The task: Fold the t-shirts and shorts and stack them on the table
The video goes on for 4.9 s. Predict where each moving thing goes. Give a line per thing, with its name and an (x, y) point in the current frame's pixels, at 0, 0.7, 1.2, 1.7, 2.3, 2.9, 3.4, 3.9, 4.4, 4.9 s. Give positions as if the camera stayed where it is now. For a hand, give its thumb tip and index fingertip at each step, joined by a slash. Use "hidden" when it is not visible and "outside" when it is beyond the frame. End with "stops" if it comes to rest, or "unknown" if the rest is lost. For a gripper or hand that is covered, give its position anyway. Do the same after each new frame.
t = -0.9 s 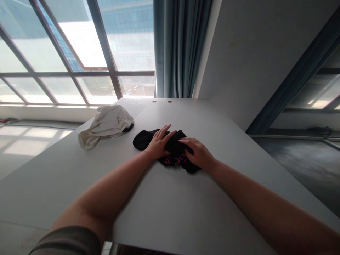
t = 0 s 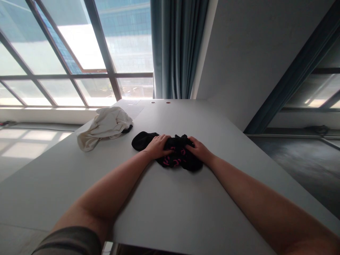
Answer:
black t-shirt with pink lettering: (176, 152) (175, 154) (176, 153) (180, 153) (185, 159) (184, 161) (188, 164) (188, 164) (185, 161) (172, 146)
left hand: (174, 152)/(172, 140) (172, 151)/(171, 143) (171, 149)/(172, 146) (187, 181)/(186, 176) (183, 154)/(185, 143) (183, 156)/(185, 148) (183, 156)/(186, 149) (183, 157)/(183, 151) (169, 138)/(167, 140) (136, 124)/(134, 126)
right hand: (184, 145)/(184, 143) (188, 161)/(182, 144) (189, 151)/(185, 141) (199, 147)/(196, 141) (192, 139)/(189, 135) (190, 145)/(190, 143) (200, 151)/(207, 150) (197, 147)/(202, 147) (198, 146)/(204, 147) (207, 134)/(211, 138)

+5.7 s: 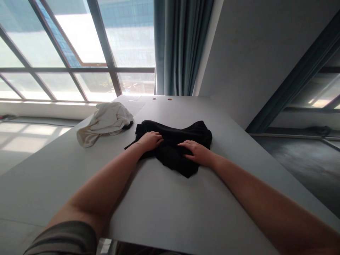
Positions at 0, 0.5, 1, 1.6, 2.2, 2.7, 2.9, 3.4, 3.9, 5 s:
black t-shirt with pink lettering: (173, 145) (183, 164) (183, 179) (184, 179) (184, 179) (184, 178) (186, 180) (186, 179) (184, 179) (183, 182)
left hand: (163, 140)/(161, 143) (179, 165)/(172, 169) (177, 149)/(179, 145) (178, 152)/(181, 148) stops
right hand: (184, 155)/(177, 148) (193, 160)/(198, 161) (187, 147)/(188, 149) (187, 150)/(186, 150) (201, 137)/(200, 135) (202, 138)/(206, 138) (206, 142)/(210, 144) (205, 143)/(205, 143) (196, 136)/(194, 135) (192, 148)/(187, 136)

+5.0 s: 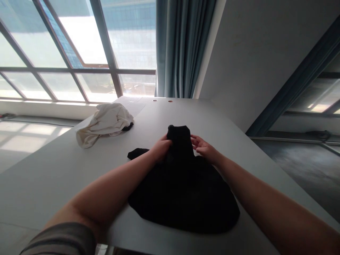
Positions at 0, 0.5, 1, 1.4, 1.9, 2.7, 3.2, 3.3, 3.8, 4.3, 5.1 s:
black t-shirt with pink lettering: (183, 186) (178, 184) (181, 178) (179, 164) (178, 164) (176, 166) (177, 170) (177, 170) (176, 158) (180, 152) (189, 156)
right hand: (193, 151)/(188, 139) (190, 154)/(182, 151) (204, 173)/(198, 170) (208, 151)/(210, 151) (211, 137)/(211, 131) (189, 153)/(184, 147) (189, 152)/(187, 148) (190, 151)/(189, 150) (196, 147)/(203, 150) (202, 141)/(203, 143) (196, 165)/(189, 164)

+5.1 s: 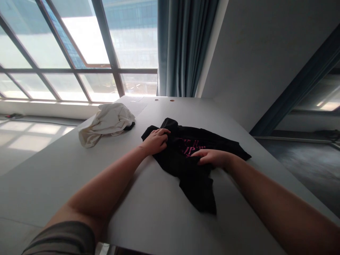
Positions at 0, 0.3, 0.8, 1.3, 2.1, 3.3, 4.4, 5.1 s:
black t-shirt with pink lettering: (190, 156) (191, 161) (190, 172) (188, 171) (185, 169) stops
left hand: (165, 143)/(167, 144) (174, 155)/(173, 158) (189, 168)/(183, 168) (168, 143)/(167, 135) unknown
right hand: (197, 166)/(190, 164) (203, 149)/(199, 155) (196, 149)/(193, 144) (194, 151)/(193, 151) (196, 155)/(196, 156) (205, 143)/(206, 139) (213, 143)/(212, 141) (213, 143)/(211, 141)

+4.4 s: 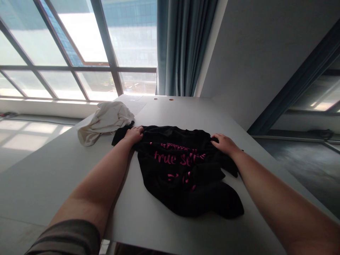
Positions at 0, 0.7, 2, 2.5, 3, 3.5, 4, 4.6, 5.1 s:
left hand: (142, 134)/(144, 132) (150, 137)/(146, 136) (155, 137)/(157, 134) (157, 135)/(158, 133) (154, 136)/(154, 135) (151, 118)/(151, 118) (148, 118)/(142, 120) (154, 117)/(152, 115) (166, 127)/(163, 124)
right hand: (212, 141)/(211, 140) (212, 141)/(210, 140) (201, 145)/(198, 142) (209, 138)/(209, 139) (205, 141)/(204, 139) (214, 132)/(213, 130) (223, 132)/(226, 133) (215, 122)/(216, 119) (188, 133)/(190, 127)

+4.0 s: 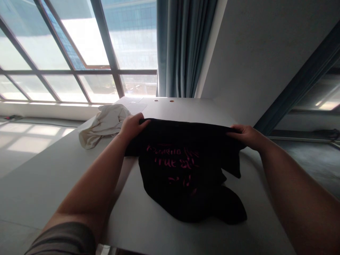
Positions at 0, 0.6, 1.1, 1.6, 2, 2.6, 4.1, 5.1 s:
black t-shirt with pink lettering: (184, 167) (185, 170) (183, 175) (181, 172) (181, 170) (182, 167) (189, 167) (191, 163)
left hand: (148, 121)/(143, 123) (155, 119)/(153, 117) (167, 129)/(164, 125) (166, 125)/(164, 121) (166, 122)/(165, 121) (141, 152)/(142, 148) (160, 170)/(161, 168) (150, 159)/(157, 155)
right hand: (225, 134)/(228, 135) (216, 124)/(218, 120) (189, 134)/(191, 129) (191, 131)/(190, 127) (195, 130)/(193, 128) (230, 149)/(233, 144) (222, 149)/(216, 145) (218, 175)/(219, 176)

